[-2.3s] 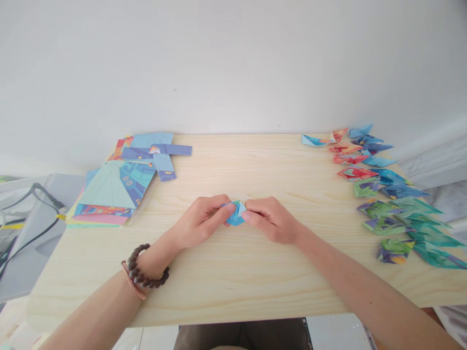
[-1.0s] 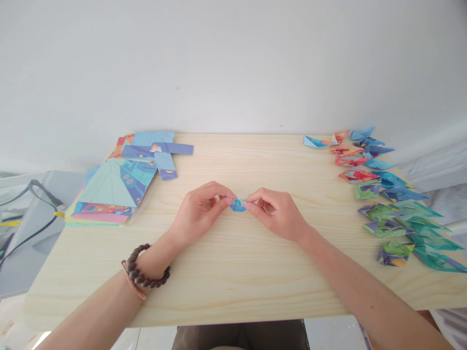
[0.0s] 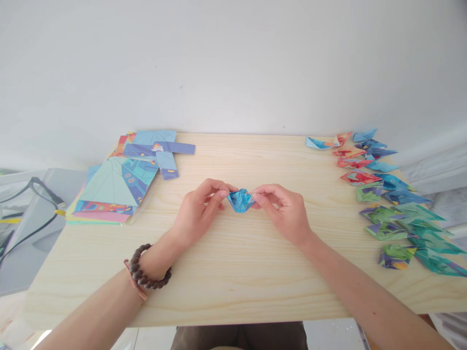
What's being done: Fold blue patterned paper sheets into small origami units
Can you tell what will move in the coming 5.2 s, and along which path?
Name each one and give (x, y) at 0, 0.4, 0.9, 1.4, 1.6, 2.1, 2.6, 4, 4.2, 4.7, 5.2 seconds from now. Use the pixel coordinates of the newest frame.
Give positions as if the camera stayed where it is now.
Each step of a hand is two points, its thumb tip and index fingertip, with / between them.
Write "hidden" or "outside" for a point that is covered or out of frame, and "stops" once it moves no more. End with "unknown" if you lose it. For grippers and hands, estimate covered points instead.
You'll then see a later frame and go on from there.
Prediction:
blue patterned origami boat: (241, 200) (238, 190) (240, 195) (240, 198) (239, 199) (239, 200) (237, 201) (239, 209) stops
left hand: (227, 192)/(228, 193) (217, 183)/(217, 186) (221, 192)/(219, 185) (232, 208)/(234, 210) (232, 209)/(233, 212) (232, 209)/(238, 208) (232, 207)/(236, 193) (235, 210)/(236, 209) (233, 208)/(236, 206) (228, 207)/(244, 211) (230, 211)/(243, 210)
right hand: (256, 198)/(255, 196) (261, 197)/(259, 192) (263, 195)/(262, 192) (258, 204)/(251, 195) (251, 212)/(243, 209) (246, 208)/(240, 208) (249, 208)/(245, 208) (247, 210)/(246, 203) (249, 208)/(246, 210) (250, 205)/(248, 202) (253, 205)/(253, 205)

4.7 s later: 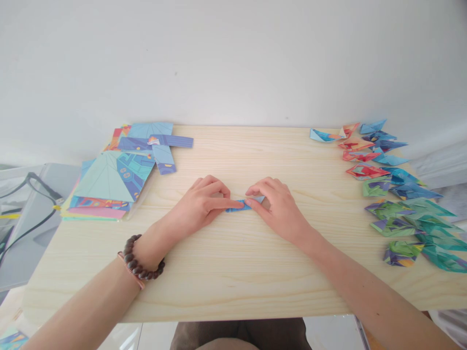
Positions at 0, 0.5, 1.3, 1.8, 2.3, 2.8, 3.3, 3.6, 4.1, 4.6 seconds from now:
left hand: (228, 203)/(244, 206) (229, 206)/(243, 205) (237, 209)/(242, 206) (232, 208)/(240, 205) (233, 210)/(239, 207) (232, 209)/(238, 204) (240, 202)/(241, 197) (239, 200)/(239, 195) (230, 199)/(234, 197) (236, 202)/(236, 197)
right hand: (250, 201)/(249, 197) (254, 200)/(253, 200) (254, 206)/(253, 200) (260, 202)/(257, 196) (260, 203)/(255, 196) (267, 196)/(259, 187) (250, 201)/(250, 197) stops

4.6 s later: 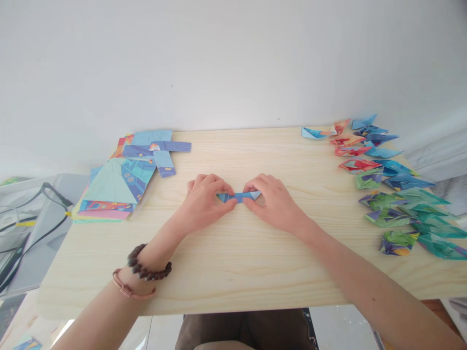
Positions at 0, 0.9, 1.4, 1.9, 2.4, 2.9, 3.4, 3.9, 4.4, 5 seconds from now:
blue patterned origami boat: (239, 196) (241, 203) (242, 203) (241, 204) (244, 203) (244, 205) (240, 207) (241, 209) (240, 206) (240, 201)
left hand: (231, 201)/(232, 196) (233, 206)/(237, 204) (229, 207)/(234, 204) (229, 209)/(232, 207) (226, 207)/(231, 204) (220, 207)/(232, 213) (233, 215)/(234, 215) (233, 215)/(235, 215) (224, 212)/(227, 216) (223, 200)/(230, 194)
right hand: (248, 199)/(247, 196) (245, 207)/(247, 208) (247, 209)/(249, 208) (247, 210)/(250, 209) (251, 211)/(256, 211) (253, 211)/(257, 211) (248, 214)/(254, 214) (249, 215)/(250, 212) (254, 212)/(250, 212) (255, 204)/(252, 206)

